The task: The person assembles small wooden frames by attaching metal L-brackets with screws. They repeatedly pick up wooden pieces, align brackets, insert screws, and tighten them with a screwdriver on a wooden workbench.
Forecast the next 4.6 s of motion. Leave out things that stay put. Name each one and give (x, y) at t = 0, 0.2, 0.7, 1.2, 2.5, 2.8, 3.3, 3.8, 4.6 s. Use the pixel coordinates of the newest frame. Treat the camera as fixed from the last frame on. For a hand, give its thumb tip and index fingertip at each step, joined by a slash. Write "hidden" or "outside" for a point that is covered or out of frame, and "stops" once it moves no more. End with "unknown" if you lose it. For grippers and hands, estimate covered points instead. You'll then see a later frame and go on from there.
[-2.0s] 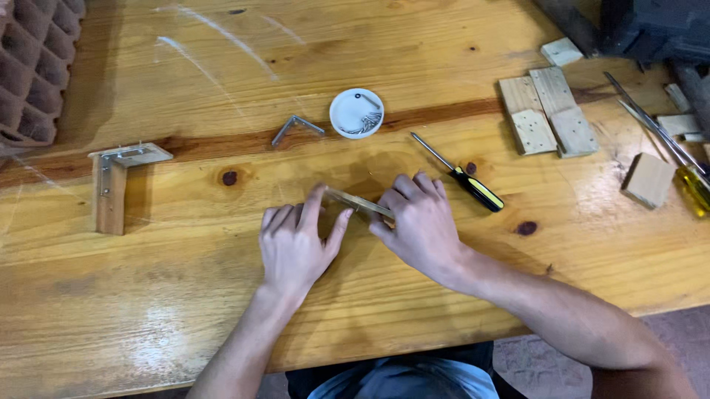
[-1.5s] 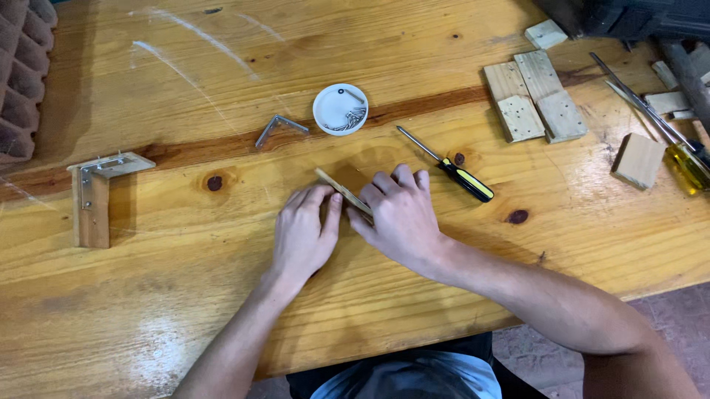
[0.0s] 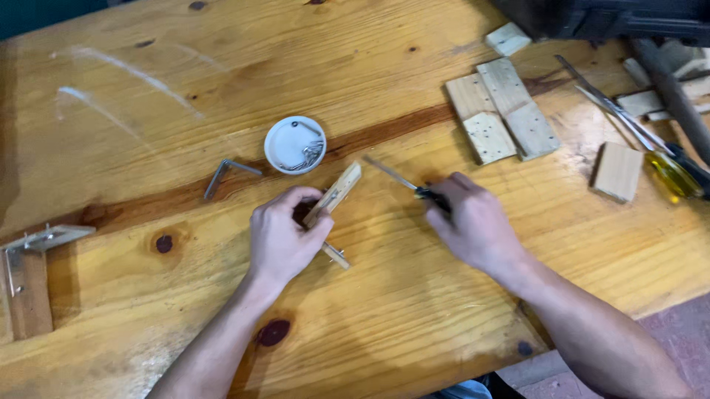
black and yellow screwdriver: (422, 192) (415, 219) (403, 237) (400, 232) (402, 226) (401, 230) (402, 228) stops
right hand: (429, 215)/(431, 199) (433, 230)/(432, 248) (413, 245)/(417, 261) (410, 250)/(402, 238) (412, 237)/(400, 227) (405, 239)/(399, 232) (409, 234)/(407, 232) (408, 232)/(405, 234) (406, 239)/(402, 219)

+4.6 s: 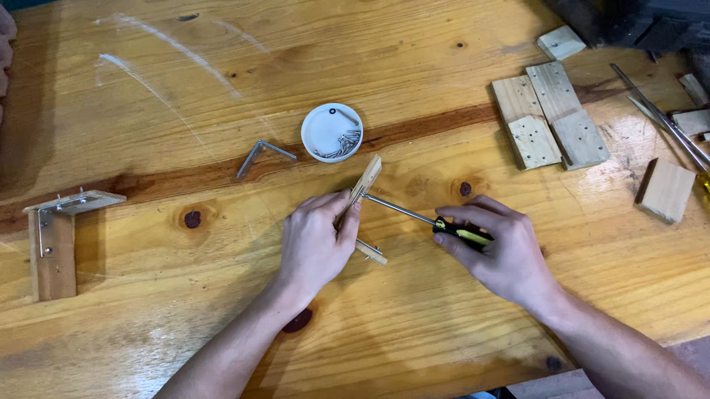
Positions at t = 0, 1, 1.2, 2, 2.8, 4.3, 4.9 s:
right hand: (440, 239)/(438, 217) (446, 243)/(438, 224) (442, 246)/(439, 226) (456, 235)/(442, 235) (445, 239)/(443, 219) (449, 234)/(435, 226) (448, 236)/(439, 227)

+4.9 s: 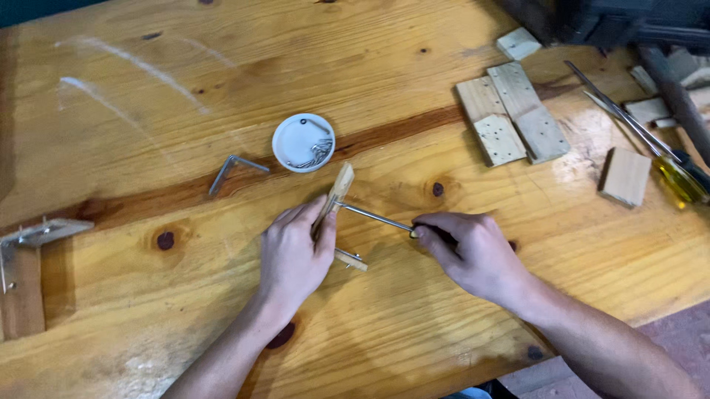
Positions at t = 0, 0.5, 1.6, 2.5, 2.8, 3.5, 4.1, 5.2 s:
L-shaped wooden frame with metal bracket: (331, 205) (333, 204) (331, 207) (333, 209) (333, 210) (336, 214) (332, 216) (326, 228)
black and yellow screwdriver: (415, 231) (413, 232) (420, 230) (438, 216) (437, 216) (443, 230) (448, 242) (448, 242)
small metal screw: (338, 203) (341, 204) (340, 206) (342, 207) (342, 207) (343, 210) (352, 193) (305, 156)
left hand: (332, 219)/(331, 203) (333, 218)/(330, 201) (330, 220)/(332, 199) (333, 223)/(335, 201) (333, 222)/(334, 202) (338, 224)/(339, 204) (337, 227)/(339, 208) (292, 198)/(299, 201)
right hand: (423, 237)/(414, 229) (421, 235)/(419, 239) (421, 244)/(415, 227) (430, 231)/(433, 215) (429, 233)/(432, 216) (349, 216)/(350, 211) (362, 197)/(357, 195) (313, 160)/(311, 154)

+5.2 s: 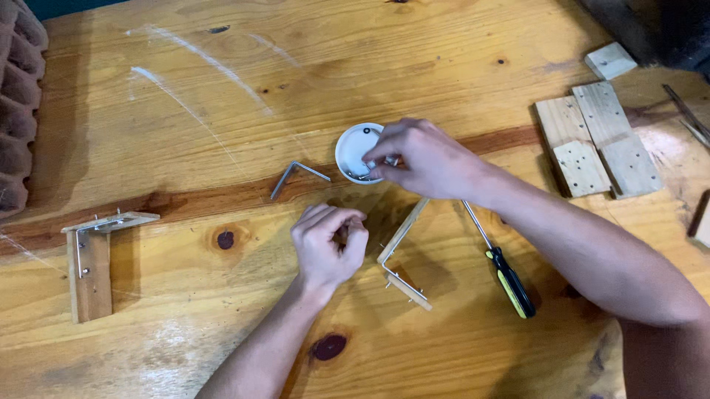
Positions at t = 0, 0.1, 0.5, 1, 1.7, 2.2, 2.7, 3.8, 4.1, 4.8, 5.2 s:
L-shaped wooden frame with metal bracket: (395, 250) (395, 250) (392, 256) (388, 226) (406, 221) (407, 220) (408, 221) (416, 223) (408, 220) stops
black and yellow screwdriver: (496, 257) (496, 257) (496, 257) (496, 257) (478, 228) (444, 271) (448, 261) (457, 263) (451, 252) (470, 252) (469, 252)
small metal screw: hidden hidden hidden hidden (401, 229) (401, 229) (404, 231) (422, 245) (408, 238) stops
left hand: (362, 217)/(369, 221) (364, 217)/(370, 223) (371, 223)/(373, 220) (382, 229)/(384, 217) (390, 227)/(389, 221) (385, 226)/(388, 221) (388, 232)/(394, 224) (395, 240)/(402, 231) (390, 236)/(396, 231) (392, 239)/(395, 236) (396, 241)/(402, 231)
right hand: (378, 173)/(376, 166) (398, 208)/(395, 194) (405, 236)/(407, 233) (418, 212)/(419, 208) (493, 267)/(495, 242) (469, 300)/(448, 291) (466, 292)/(451, 273) (481, 300)/(475, 281) (481, 284)/(497, 302) (483, 283)/(476, 267) (493, 277)/(476, 271)

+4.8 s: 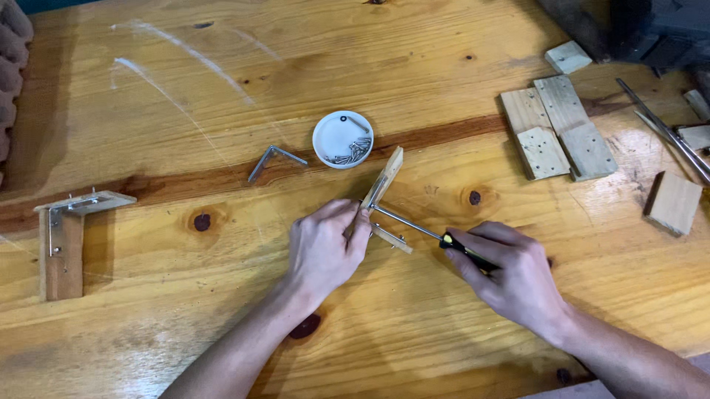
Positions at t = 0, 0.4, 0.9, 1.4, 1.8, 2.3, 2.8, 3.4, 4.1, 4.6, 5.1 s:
left hand: (366, 214)/(370, 214) (370, 216)/(376, 208) (370, 209)/(372, 197) (370, 209)/(371, 196) (371, 209)/(371, 199) (373, 209)/(372, 194) stops
right hand: (453, 255)/(446, 241) (462, 251)/(448, 246) (463, 250)/(450, 246) (464, 248)/(452, 243) (457, 250)/(457, 227) (454, 251)/(453, 229) (454, 253)/(453, 234) (469, 243)/(454, 241) (452, 249)/(454, 233) (452, 252)/(455, 237) (456, 254)/(448, 232)

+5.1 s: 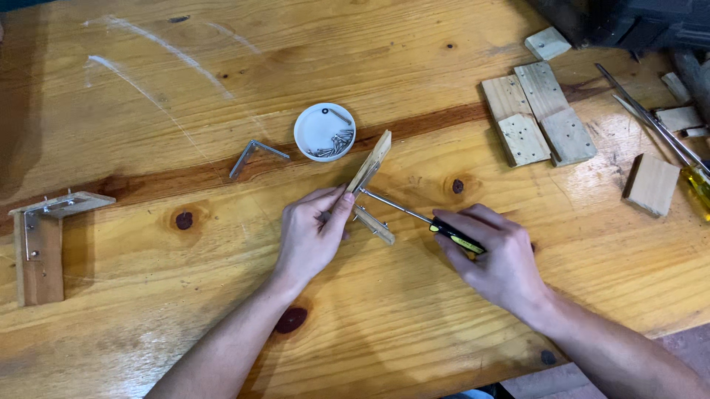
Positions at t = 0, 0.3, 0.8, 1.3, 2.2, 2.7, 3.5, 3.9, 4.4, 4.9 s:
black and yellow screwdriver: (436, 225) (434, 226) (435, 225) (437, 225) (438, 226) (439, 230) (444, 236) (440, 230) (460, 258) (460, 258)
small metal screw: (363, 191) (363, 191) (362, 192) (364, 191) (365, 191) (365, 194) (363, 195) (363, 195) (360, 196) (377, 198)
right hand: (440, 242)/(430, 221) (446, 233)/(437, 241) (442, 237)/(438, 230) (441, 239)/(439, 225) (442, 242)/(442, 228) (439, 243)/(440, 224) (445, 255)/(445, 232) (441, 240)/(447, 226) (365, 202)/(366, 198) (389, 199)/(390, 196)

